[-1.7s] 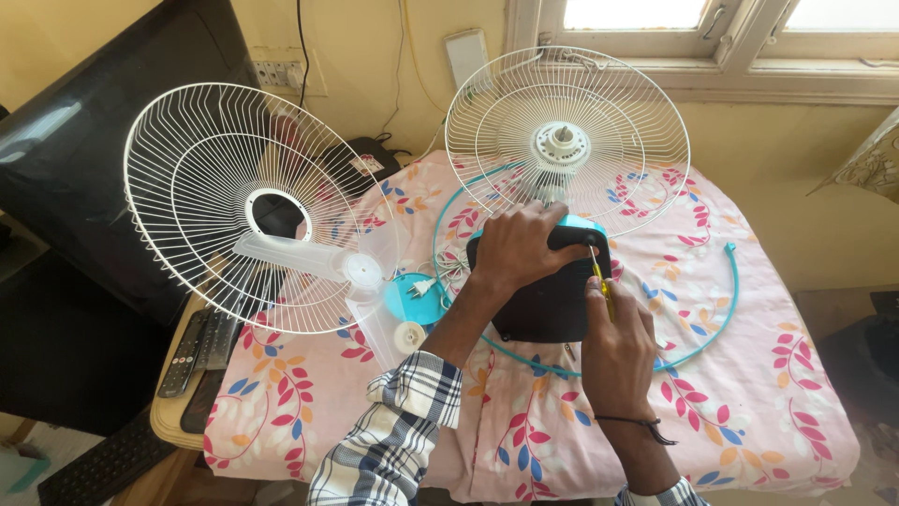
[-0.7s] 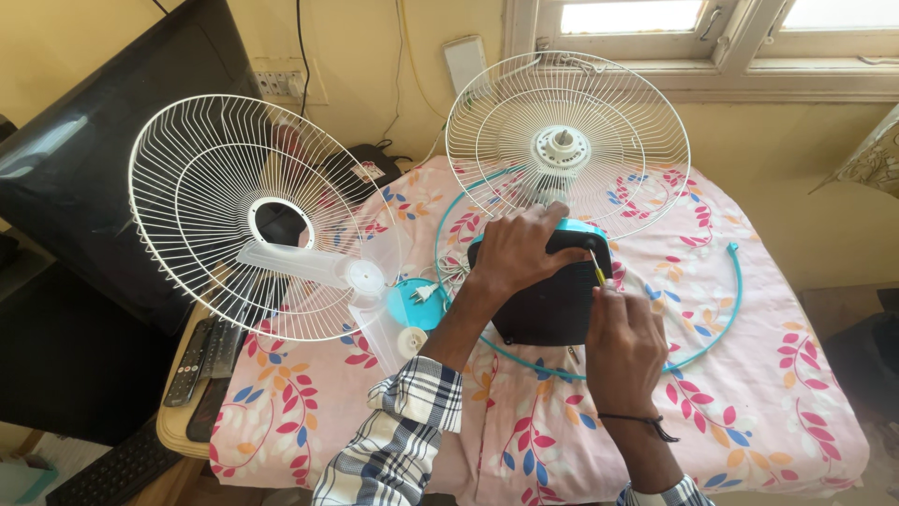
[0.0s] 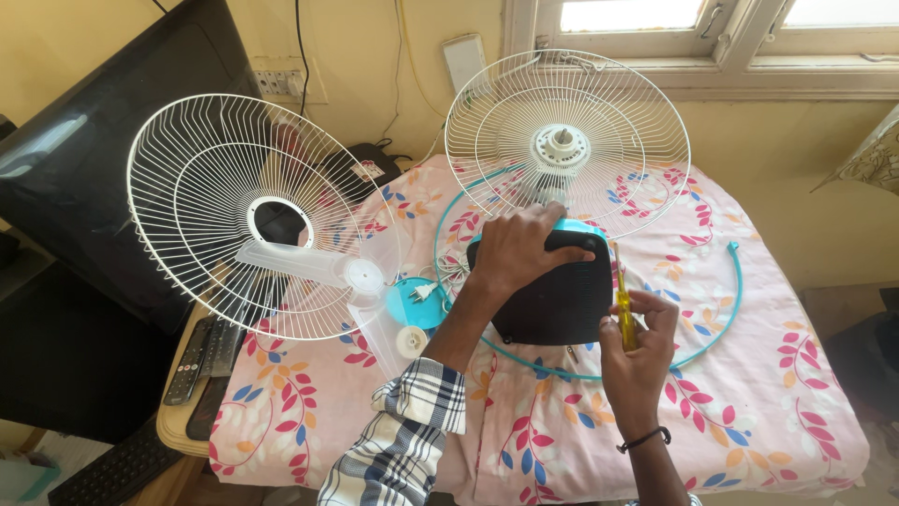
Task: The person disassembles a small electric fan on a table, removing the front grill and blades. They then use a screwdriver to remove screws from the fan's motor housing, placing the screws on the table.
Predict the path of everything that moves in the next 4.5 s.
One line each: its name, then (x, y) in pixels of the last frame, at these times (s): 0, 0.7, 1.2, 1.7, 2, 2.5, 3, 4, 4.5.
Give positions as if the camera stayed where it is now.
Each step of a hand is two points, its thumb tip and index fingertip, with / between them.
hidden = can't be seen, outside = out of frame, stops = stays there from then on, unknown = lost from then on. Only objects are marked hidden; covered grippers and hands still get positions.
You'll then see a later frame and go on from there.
yellow-handled screwdriver: (622, 299) (610, 294) (607, 293) (604, 287) (601, 273) (609, 287) (598, 281) (603, 293) (600, 292)
right hand: (610, 319)/(630, 300) (613, 315)/(617, 286) (604, 308)/(614, 281) (601, 302)/(610, 280) (599, 299)/(599, 276) (602, 289)/(624, 287) (595, 297)/(596, 296) (602, 307)/(614, 291) (596, 305)/(605, 284)

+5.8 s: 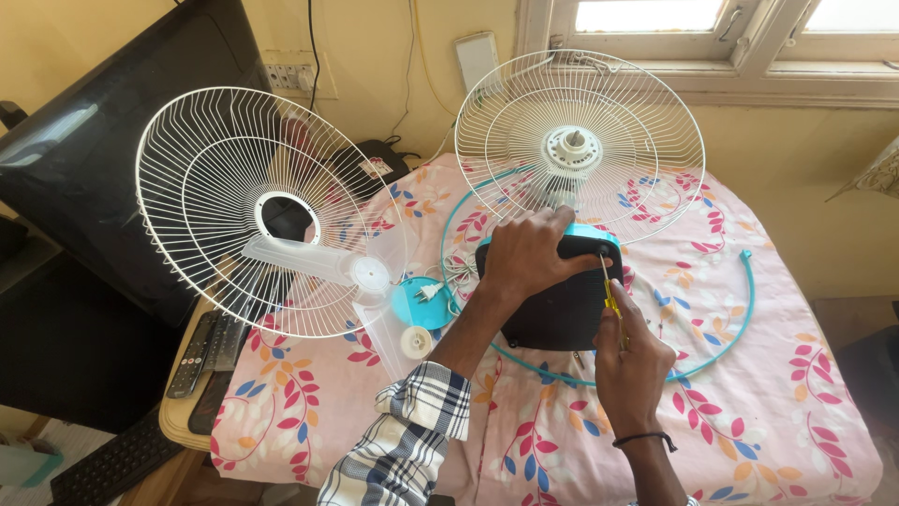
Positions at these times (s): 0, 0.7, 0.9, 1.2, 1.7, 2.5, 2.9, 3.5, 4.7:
yellow-handled screwdriver: (611, 299) (609, 283) (614, 289) (611, 284) (618, 287) (621, 287) (621, 284) (624, 290) (631, 308)
right hand: (608, 311)/(616, 280) (606, 311)/(608, 291) (611, 316)/(608, 293) (609, 318)/(611, 297) (618, 314)/(618, 297) (616, 315)/(618, 290) (616, 316)/(623, 284) (623, 313)/(627, 299) (621, 314)/(641, 307)

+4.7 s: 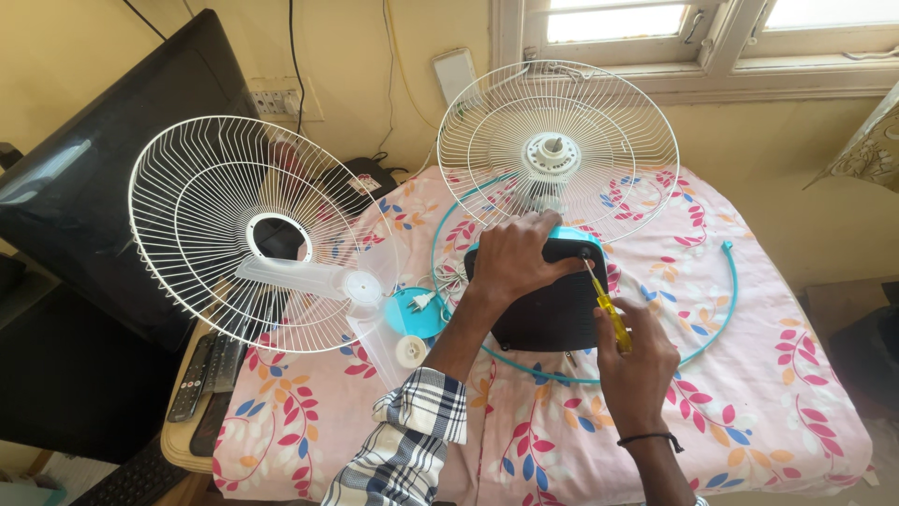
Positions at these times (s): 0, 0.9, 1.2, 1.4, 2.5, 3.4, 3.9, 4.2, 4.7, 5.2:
yellow-handled screwdriver: (607, 305) (596, 299) (601, 292) (603, 305) (611, 310) (608, 304) (599, 304) (605, 300) (616, 297) (625, 314)
right hand: (598, 311)/(616, 303) (593, 325)/(604, 300) (601, 323)/(603, 296) (599, 331)/(611, 305) (616, 334)/(626, 314) (613, 324)/(622, 303) (596, 325)/(609, 307) (601, 330)/(601, 304) (633, 329)/(635, 315) (627, 319)/(634, 310)

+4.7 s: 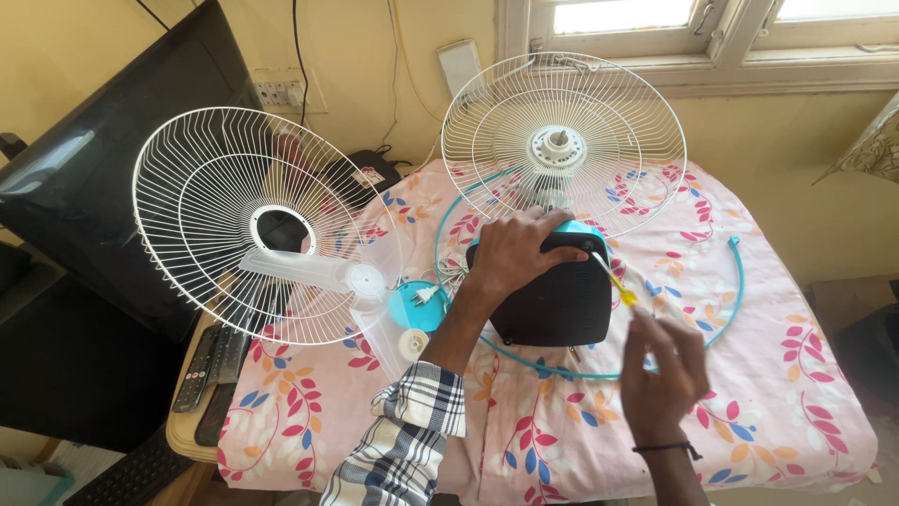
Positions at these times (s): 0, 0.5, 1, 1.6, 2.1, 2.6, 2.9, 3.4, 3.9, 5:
yellow-handled screwdriver: (622, 291) (630, 308) (617, 319) stops
small black rubber foot: (589, 245) (589, 245) (589, 245) (591, 251) (594, 250) (601, 262) (588, 274) (554, 302) (551, 301) (525, 300)
left hand: (587, 260)/(570, 215) (587, 259)/(569, 214) (587, 264)/(572, 217) (584, 268)/(573, 218) (584, 268)/(573, 220) (586, 267)/(573, 219) (585, 267)/(574, 217) (572, 244)/(559, 200) (527, 300)/(521, 291) (519, 309)/(516, 298)
right hand: (639, 323)/(640, 309) (632, 313)/(639, 304) (637, 287)/(643, 276) (589, 257)/(595, 246) (596, 254)/(600, 246) (604, 268)/(608, 255) (601, 283)/(608, 266) (566, 308)/(562, 299) (563, 309)/(563, 297) (532, 308)/(531, 298)

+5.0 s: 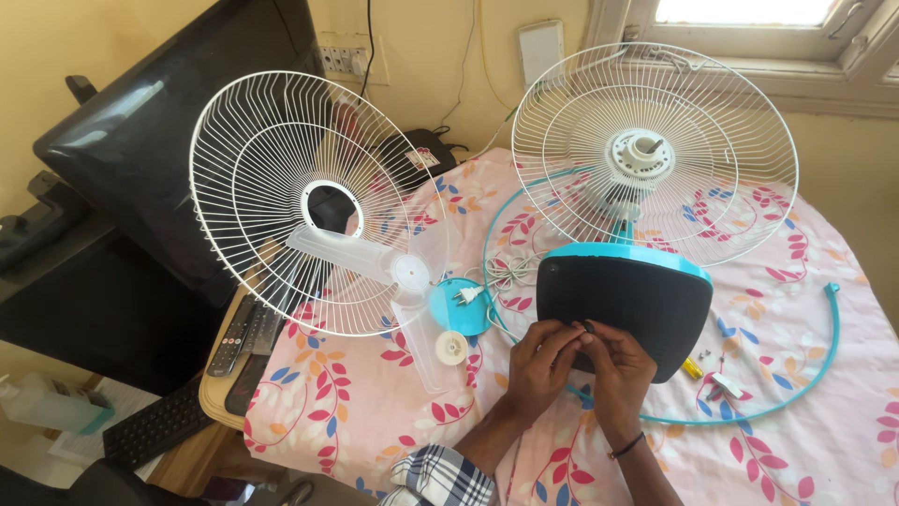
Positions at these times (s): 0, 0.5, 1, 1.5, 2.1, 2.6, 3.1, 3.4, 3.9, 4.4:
small black rubber foot: (584, 327) (582, 333) (585, 333) (581, 349) (576, 340) (612, 347) hidden hidden hidden (711, 325)
small silver screw: hidden (581, 340) (578, 341) (558, 330) (572, 339) hidden hidden hidden hidden hidden
left hand: (577, 339)/(576, 327) (574, 339)/(573, 330) (571, 340)/(566, 332) (553, 331)/(549, 324) (567, 339)/(566, 333) (569, 340)/(572, 329) (557, 341)/(562, 330) stops
right hand: (588, 336)/(588, 324) (589, 342)/(585, 334) (594, 342)/(595, 325) (583, 355)/(586, 340) (577, 350)/(578, 334) (611, 352)/(616, 347) (708, 321)/(707, 316) (702, 336)/(699, 330) (734, 326)/(739, 310) (716, 329)/(710, 318)

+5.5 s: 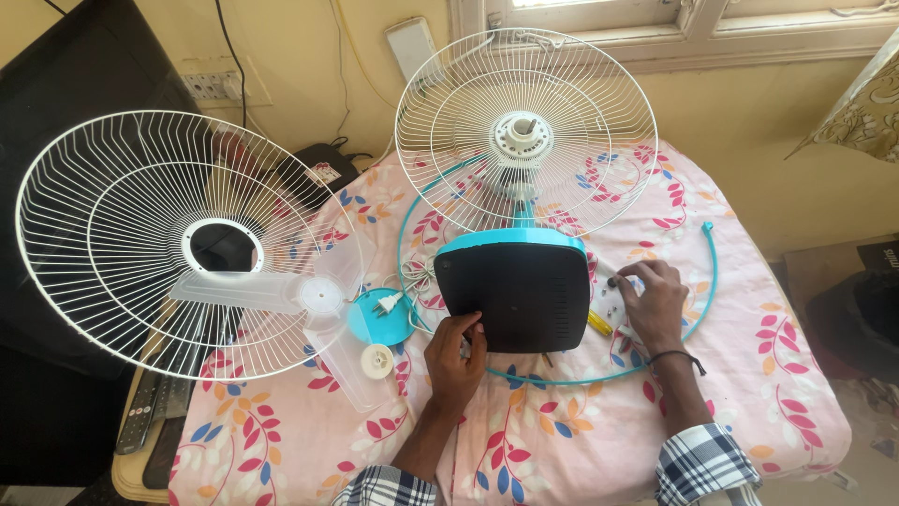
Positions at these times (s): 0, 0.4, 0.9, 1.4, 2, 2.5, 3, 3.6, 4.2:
yellow-handled screwdriver: (598, 325) (598, 325) (599, 328) (600, 331) (623, 312) (637, 322) (498, 332) (524, 319) (538, 314)
turquoise and black table fan with white rear grill: (521, 216) (521, 216) (521, 216) (521, 216) (526, 214) (522, 213) (523, 225) (532, 217) (549, 213)
left hand: (478, 325)/(477, 315) (475, 321)/(473, 310) (461, 314)/(437, 300) (462, 312)/(439, 298) (476, 267)/(449, 233) (464, 272)/(455, 244) (472, 277)/(453, 242) (523, 262)/(499, 230) (530, 256)/(506, 224)
right hand: (616, 278)/(620, 275) (636, 284)/(639, 279) (600, 327)/(604, 311) (594, 332)/(598, 318) (615, 319)/(632, 306) (639, 337)/(644, 329) (510, 347)/(516, 328) (537, 332)/(543, 312) (545, 325)/(551, 307)

